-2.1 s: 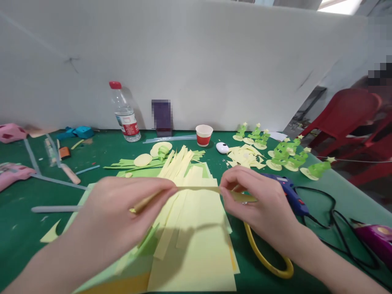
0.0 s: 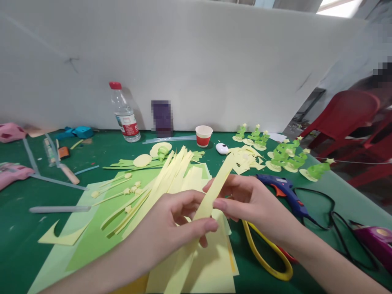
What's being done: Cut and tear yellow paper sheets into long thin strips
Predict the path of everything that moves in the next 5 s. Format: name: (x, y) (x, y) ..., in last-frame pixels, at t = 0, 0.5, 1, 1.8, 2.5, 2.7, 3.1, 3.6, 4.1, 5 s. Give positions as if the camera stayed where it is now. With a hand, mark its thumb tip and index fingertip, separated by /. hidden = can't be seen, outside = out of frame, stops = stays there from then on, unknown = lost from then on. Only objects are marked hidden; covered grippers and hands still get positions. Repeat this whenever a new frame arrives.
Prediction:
wide yellow paper strip: (200, 219) (201, 219) (198, 216) (194, 210) (194, 215) (243, 154) (216, 191) (212, 219) (201, 212) (186, 199)
left hand: (218, 217)/(217, 223) (217, 208)/(212, 228) (205, 204)/(205, 231) (198, 206)/(191, 230) (202, 215)/(169, 236) (179, 209)/(175, 218) (189, 217)/(208, 189) (205, 223)/(216, 220) (202, 211)/(204, 232) (185, 200)/(180, 225)
right hand: (208, 203)/(205, 201) (211, 209)/(199, 197) (211, 214)/(198, 209) (202, 209)/(197, 212) (245, 174)/(251, 176) (289, 132)/(303, 143) (223, 195)/(221, 208) (215, 221)/(218, 212) (236, 188)/(240, 204) (252, 172)/(253, 181)

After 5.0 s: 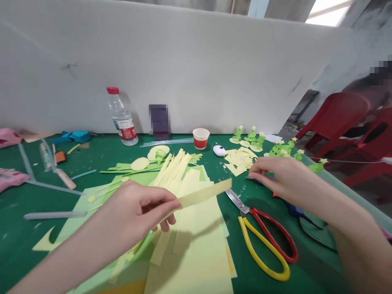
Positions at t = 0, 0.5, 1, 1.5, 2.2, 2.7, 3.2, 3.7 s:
wide yellow paper strip: (183, 202) (205, 221) (196, 215) (197, 214) (183, 204) (201, 221) (201, 217) (195, 209)
left hand: (181, 203)/(177, 228) (198, 222)/(187, 252) (188, 216)/(181, 247) (188, 212)/(182, 243) (176, 210)/(170, 234) (194, 221)/(207, 232) (194, 217)/(190, 236) (180, 200)/(177, 216)
right hand: (247, 173)/(248, 183) (200, 220)/(199, 230) (219, 210)/(220, 219) (220, 190)/(218, 197) (234, 186)/(237, 192) (211, 225)/(212, 241) (219, 207)/(225, 226) (238, 195)/(238, 202)

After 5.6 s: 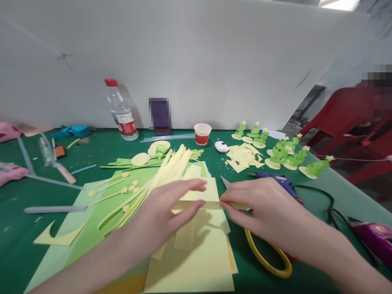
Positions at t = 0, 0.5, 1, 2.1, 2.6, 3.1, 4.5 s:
wide yellow paper strip: (210, 205) (205, 212) (225, 190) (217, 193) (201, 184) (177, 233) (199, 195)
left hand: (202, 196)/(205, 187) (202, 209)/(206, 216) (177, 184)/(178, 190) (185, 190)/(188, 198) (189, 177)/(196, 168) (209, 206)/(204, 215) (213, 214)/(207, 233)
right hand: (226, 199)/(229, 215) (214, 210)/(217, 225) (254, 186)/(260, 205) (234, 191)/(233, 208) (204, 186)/(205, 194) (202, 185)/(199, 183) (201, 197)/(208, 201)

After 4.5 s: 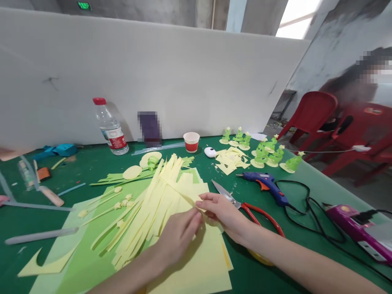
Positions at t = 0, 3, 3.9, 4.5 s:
wide yellow paper strip: (191, 200) (183, 200) (185, 198) (188, 199)
scissors with red and yellow handles: (248, 212) (235, 240) (230, 238) (226, 236)
left hand: (205, 217)/(201, 235) (185, 193)/(176, 200) (199, 207)/(199, 212) (199, 210)/(194, 218)
right hand: (192, 202)/(200, 206) (220, 260)/(228, 283) unknown

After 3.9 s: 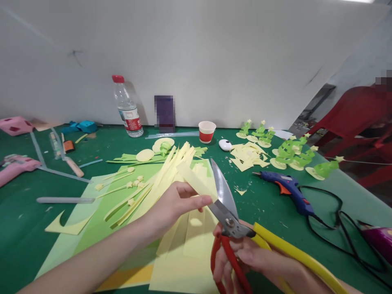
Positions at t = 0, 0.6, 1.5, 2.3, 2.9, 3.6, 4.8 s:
wide yellow paper strip: (199, 188) (203, 189) (195, 181) (205, 191) (213, 195) hidden (227, 211)
scissors with red and yellow handles: (251, 242) (246, 239) (259, 214) (273, 215) stops
left hand: (214, 200)/(213, 205) (214, 203)/(207, 210) (209, 190)/(205, 189) (213, 190)/(204, 205) (237, 227)/(227, 246) (250, 219)/(231, 237) (230, 213)/(226, 226)

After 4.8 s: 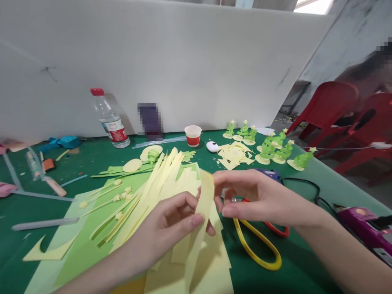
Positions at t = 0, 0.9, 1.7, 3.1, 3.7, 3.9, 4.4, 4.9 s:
wide yellow paper strip: (202, 214) (197, 233) (215, 225) (224, 245) (207, 219) (218, 234) (217, 222) (213, 222)
left hand: (206, 216)/(202, 229) (211, 215)/(195, 228) (209, 213)/(205, 228) (209, 221)/(199, 260) (199, 201)/(190, 245) (208, 215)/(200, 251) (199, 198)/(193, 238) (205, 212)/(202, 243)
right hand: (215, 208)/(203, 202) (195, 207)/(205, 209) (206, 183)/(216, 191) (197, 200)/(206, 217) (199, 189)/(208, 207) (199, 191)/(207, 206) (202, 182)/(205, 196) (204, 186)/(205, 198)

